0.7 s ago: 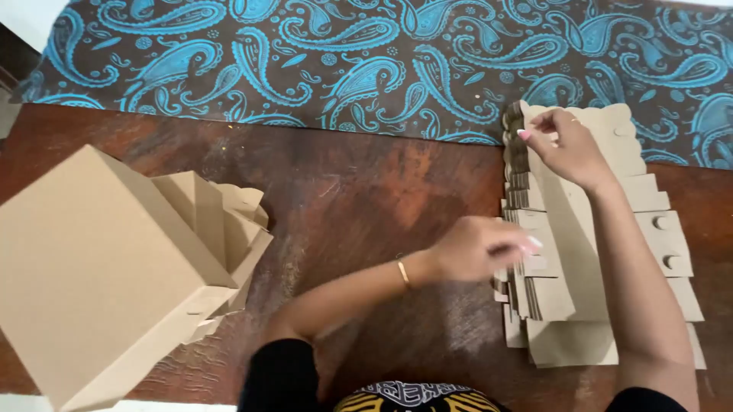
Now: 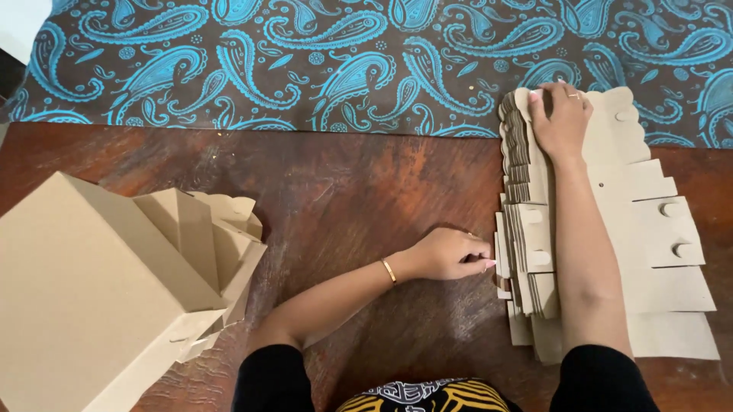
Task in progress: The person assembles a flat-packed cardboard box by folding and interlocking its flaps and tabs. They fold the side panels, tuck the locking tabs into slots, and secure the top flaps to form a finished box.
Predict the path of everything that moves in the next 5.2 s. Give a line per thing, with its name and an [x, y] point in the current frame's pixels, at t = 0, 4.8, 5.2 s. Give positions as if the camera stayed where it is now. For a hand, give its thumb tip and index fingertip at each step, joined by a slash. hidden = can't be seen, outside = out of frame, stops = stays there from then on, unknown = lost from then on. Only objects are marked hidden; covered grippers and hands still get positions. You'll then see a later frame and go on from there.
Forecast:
flat die-cut cardboard box blank: [607, 206] [430, 189] [408, 181]
left hand: [489, 265]/[479, 263] [339, 100]/[386, 101] [364, 128]/[359, 87]

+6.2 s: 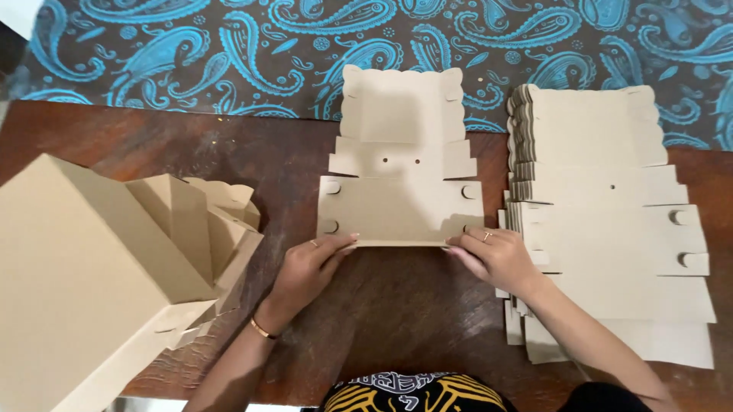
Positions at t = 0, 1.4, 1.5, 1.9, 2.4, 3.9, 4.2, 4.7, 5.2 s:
flat die-cut cardboard box blank: [401, 176] [396, 209] [394, 212] [395, 210] [399, 203] [398, 217] [397, 220] [398, 221] [394, 205]
left hand: [347, 253]/[358, 238] [340, 238]/[330, 235] [338, 238]/[327, 235] [337, 230]/[310, 217] [344, 239]/[337, 204] [348, 244]/[361, 229] [343, 242]/[360, 234] [377, 269]/[341, 202] [343, 267]/[295, 218]
right hand: [449, 248]/[462, 253] [453, 254]/[457, 245] [454, 257]/[459, 237] [457, 222]/[456, 215] [452, 223]/[481, 174] [441, 245]/[433, 229] [444, 245]/[433, 231] [443, 228]/[443, 196] [447, 268]/[454, 253]

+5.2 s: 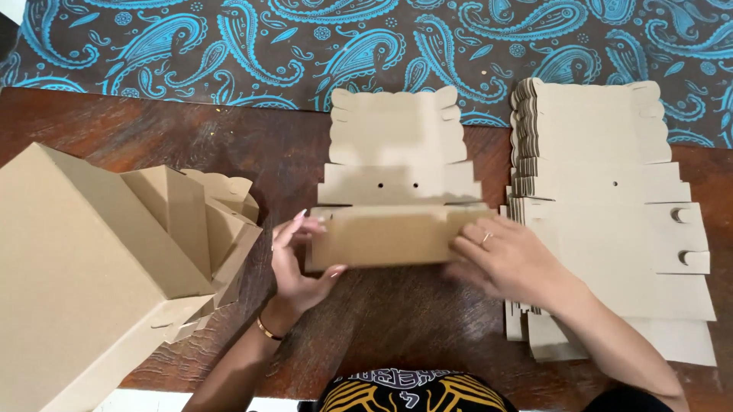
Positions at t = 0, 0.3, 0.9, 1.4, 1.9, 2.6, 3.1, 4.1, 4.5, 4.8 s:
flat die-cut cardboard box blank: [397, 200] [395, 211] [401, 221] [409, 218] [416, 218] [416, 219] [417, 221] [401, 218] [402, 216] [402, 194]
left hand: [345, 262]/[297, 211] [352, 246]/[332, 208] [390, 307]/[395, 284] [347, 293]/[396, 270] [396, 334]/[411, 272] [395, 335]/[411, 271] [395, 335]/[411, 272] [388, 303]/[396, 251] stops
right hand: [450, 265]/[457, 249] [456, 240]/[462, 229] [460, 148]/[466, 122] [462, 124]/[485, 98] [463, 137]/[448, 128] [439, 141]/[442, 131] [443, 150]/[460, 126] [411, 221]/[398, 176] [417, 222]/[398, 175] [438, 155]/[456, 119]

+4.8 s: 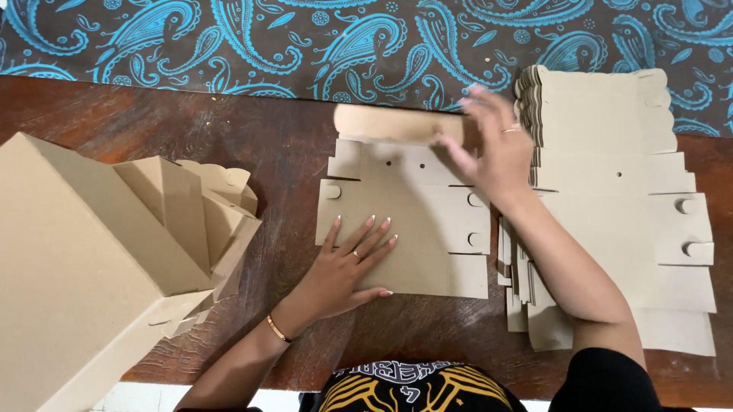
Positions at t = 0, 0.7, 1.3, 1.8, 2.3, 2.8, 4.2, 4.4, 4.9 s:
flat die-cut cardboard box blank: [404, 184] [406, 183] [416, 142] [442, 107] [457, 135] [455, 124] [421, 114] stops
left hand: [390, 295]/[397, 242] [391, 294]/[398, 242] [454, 254]/[455, 225] [475, 130]/[490, 98] [403, 59]/outside [431, 17]/[420, 39] [457, 36]/[449, 9] [469, 43]/[470, 11] [470, 45]/[472, 12]
right hand: [441, 144]/[459, 106] [468, 118]/[487, 95] [494, 62]/[496, 51] [539, 35]/[548, 20] [540, 71]/[545, 60] [500, 73]/[493, 75] [507, 31]/[516, 50] [505, 30]/[513, 43] [508, 26]/[511, 39]

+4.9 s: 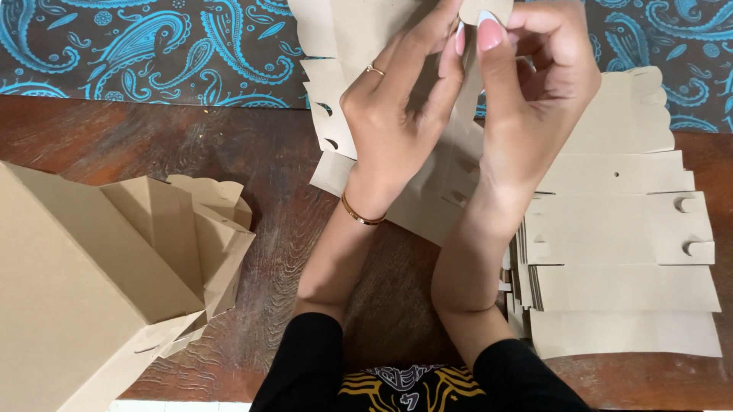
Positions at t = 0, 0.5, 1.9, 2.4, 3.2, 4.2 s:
flat die-cut cardboard box blank: [407, 112] [403, 112] [401, 109] [404, 110] [385, 139] [420, 158]
left hand: [454, 40]/[453, 7] [450, 40]/[452, 10] [464, 44]/[469, 4] [466, 46]/[471, 7] [463, 67]/outside [356, 240]/[345, 207]
right hand: [490, 19]/[494, 33] [492, 14]/[489, 41] [518, 13]/[531, 8] [522, 12]/[524, 29] [643, 2]/outside [464, 257]/[484, 239]

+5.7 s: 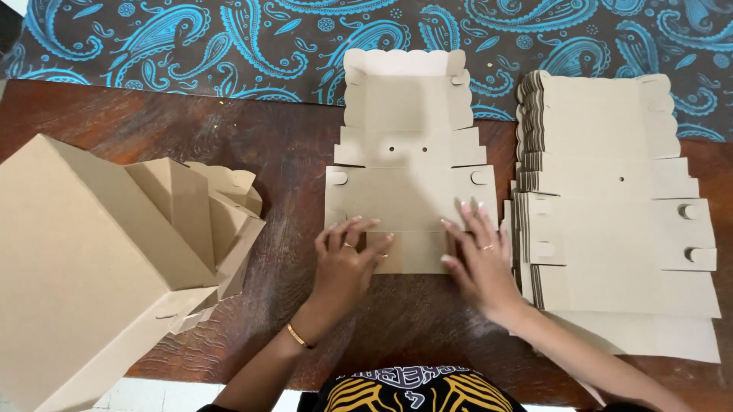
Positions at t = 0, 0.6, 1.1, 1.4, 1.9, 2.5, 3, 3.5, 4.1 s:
left hand: [380, 257]/[386, 238] [387, 257]/[379, 198] [394, 262]/[399, 214] [402, 260]/[401, 213] [401, 260]/[395, 208] [417, 278]/[431, 224] [417, 302]/[426, 225] [400, 259]/[423, 244] [385, 218]/[390, 183]
right hand: [441, 257]/[444, 220] [432, 254]/[457, 208] [427, 252]/[411, 236] [425, 250]/[416, 216] [413, 253]/[419, 209] [399, 281]/[431, 208] [422, 282]/[420, 238] [435, 260]/[435, 247] [429, 233]/[432, 217]

